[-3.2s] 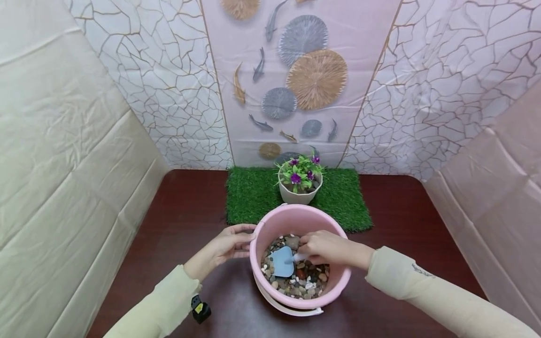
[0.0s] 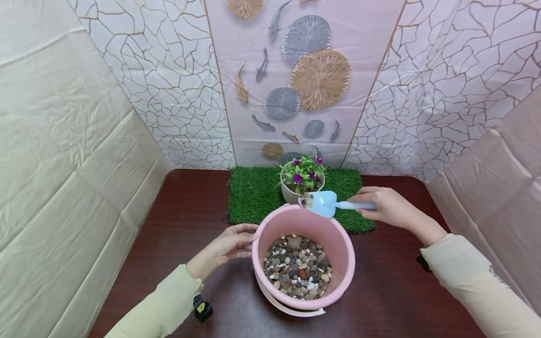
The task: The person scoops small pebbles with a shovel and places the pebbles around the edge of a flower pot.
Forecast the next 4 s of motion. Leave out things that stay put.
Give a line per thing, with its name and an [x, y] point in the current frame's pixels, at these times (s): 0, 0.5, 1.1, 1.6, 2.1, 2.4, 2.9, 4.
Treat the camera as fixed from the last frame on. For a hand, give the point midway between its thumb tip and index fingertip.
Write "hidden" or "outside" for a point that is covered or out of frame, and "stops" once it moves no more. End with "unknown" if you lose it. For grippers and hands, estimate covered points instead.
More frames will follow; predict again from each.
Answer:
light blue garden shovel: [330, 204] [342, 198] [344, 195] [335, 194] [330, 190] [327, 188] [326, 187] [336, 185]
right hand: [357, 206] [367, 200] [367, 197] [357, 196] [350, 190] [347, 189] [346, 189] [359, 189]

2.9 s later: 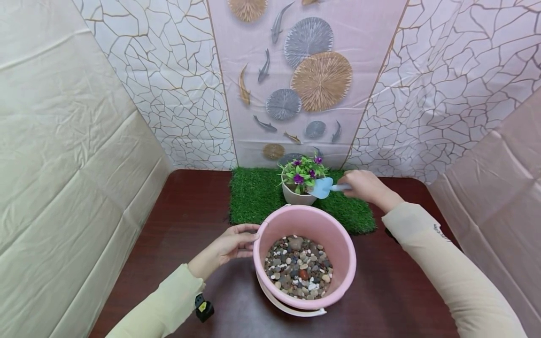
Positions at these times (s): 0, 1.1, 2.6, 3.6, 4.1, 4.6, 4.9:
light blue garden shovel: [327, 188] [337, 186] [324, 222] [308, 252] [312, 252] [305, 258] [301, 257]
right hand: [347, 190] [360, 190] [354, 223] [334, 247] [333, 247] [328, 253] [323, 253]

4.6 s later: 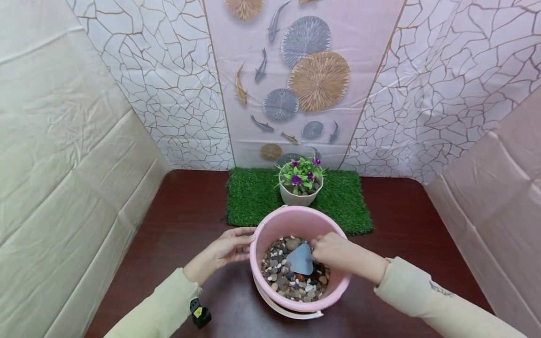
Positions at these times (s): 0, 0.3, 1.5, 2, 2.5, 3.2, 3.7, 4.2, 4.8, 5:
light blue garden shovel: [303, 259] [298, 259] [294, 257] [290, 258] [288, 258] [291, 253] [291, 251] [292, 249] [308, 234] [314, 230]
right hand: [325, 254] [321, 254] [319, 254] [314, 255] [311, 254] [317, 248] [316, 246] [319, 244] [339, 233] [343, 229]

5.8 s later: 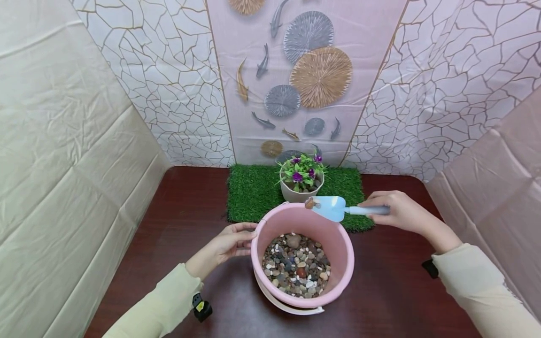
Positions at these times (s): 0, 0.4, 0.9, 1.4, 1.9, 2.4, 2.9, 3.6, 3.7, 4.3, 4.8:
light blue garden shovel: [338, 208] [344, 204] [347, 196] [344, 193] [339, 190] [335, 187] [334, 184] [336, 180] [336, 179] [340, 178] [341, 185]
right hand: [368, 212] [372, 207] [372, 199] [368, 196] [360, 192] [356, 189] [355, 187] [358, 184] [359, 183] [362, 182] [365, 189]

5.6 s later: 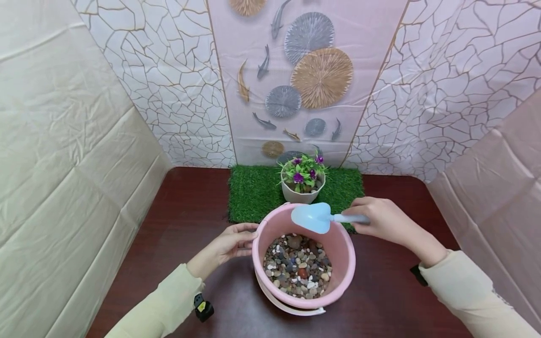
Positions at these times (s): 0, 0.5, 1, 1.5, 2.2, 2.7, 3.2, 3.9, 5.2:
light blue garden shovel: [322, 218] [318, 244] [322, 259] [309, 266] [296, 270] [294, 265] [291, 254] [296, 245] [334, 208]
right hand: [352, 219] [342, 243] [344, 254] [335, 258] [314, 267] [318, 259] [315, 252] [322, 241] [363, 209]

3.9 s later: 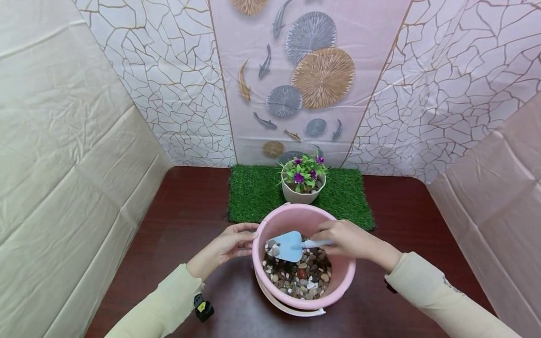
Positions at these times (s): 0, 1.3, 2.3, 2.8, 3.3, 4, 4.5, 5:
light blue garden shovel: [296, 245] [335, 209] [353, 181] [350, 171] [339, 173] [334, 168] [331, 165] [327, 163]
right hand: [322, 242] [363, 210] [377, 185] [371, 174] [359, 174] [351, 170] [348, 166] [346, 164]

